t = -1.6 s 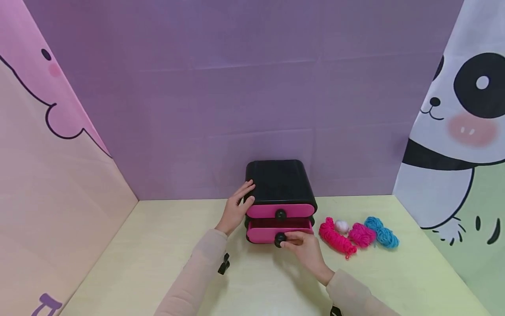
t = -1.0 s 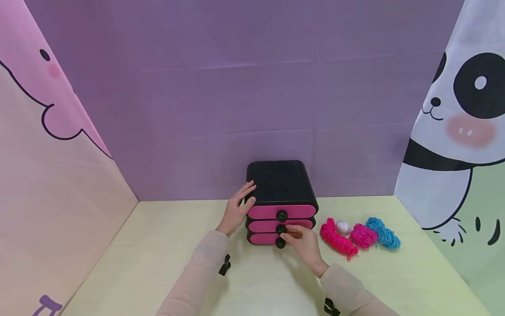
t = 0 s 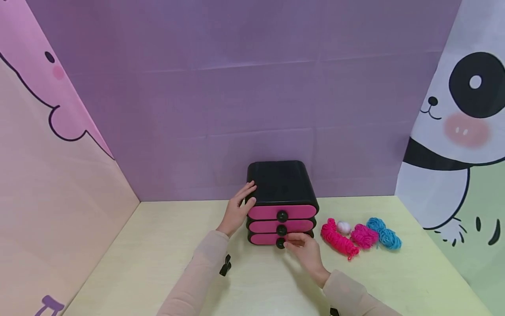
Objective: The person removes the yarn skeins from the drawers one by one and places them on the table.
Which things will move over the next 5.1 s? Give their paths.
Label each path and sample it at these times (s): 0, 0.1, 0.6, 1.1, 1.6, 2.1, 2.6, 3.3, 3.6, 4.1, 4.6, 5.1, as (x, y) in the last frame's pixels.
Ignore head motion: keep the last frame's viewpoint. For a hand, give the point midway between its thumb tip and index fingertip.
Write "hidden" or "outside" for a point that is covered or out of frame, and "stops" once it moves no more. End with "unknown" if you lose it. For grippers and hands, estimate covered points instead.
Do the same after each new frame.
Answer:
pink drawer with black knob: (281, 239) (281, 239) (281, 239) (281, 239) (282, 249) (283, 257) stops
right hand: (278, 237) (277, 240) (273, 241) (272, 242) (272, 254) (275, 267) (275, 269) (279, 269) (279, 254) (270, 247) (262, 252) (261, 251)

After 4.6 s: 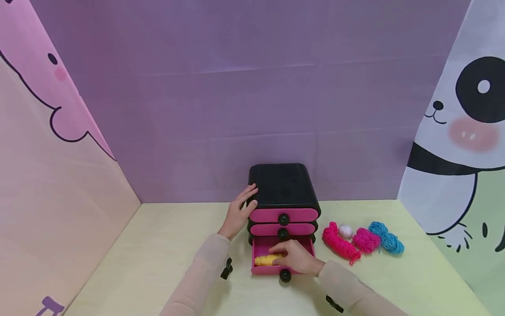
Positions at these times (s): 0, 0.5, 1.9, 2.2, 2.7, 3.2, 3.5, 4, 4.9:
yellow yarn skein: (272, 261) (270, 253) (288, 252) (302, 253) (334, 248) (362, 250) (372, 254) (379, 260) (383, 263)
right hand: (262, 254) (261, 253) (276, 249) (290, 248) (320, 245) (345, 247) (355, 251) (364, 257) (367, 260)

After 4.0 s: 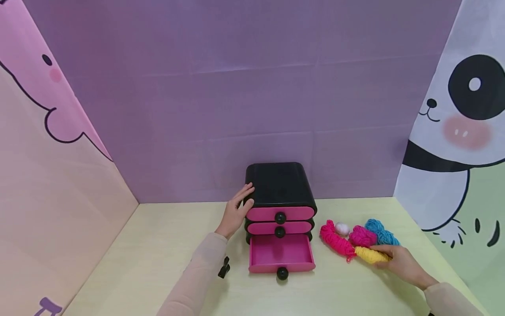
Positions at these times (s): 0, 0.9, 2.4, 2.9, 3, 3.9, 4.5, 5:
right hand: (361, 255) (364, 257) (324, 238) (295, 260) (292, 264) (274, 273) (271, 264) (271, 254)

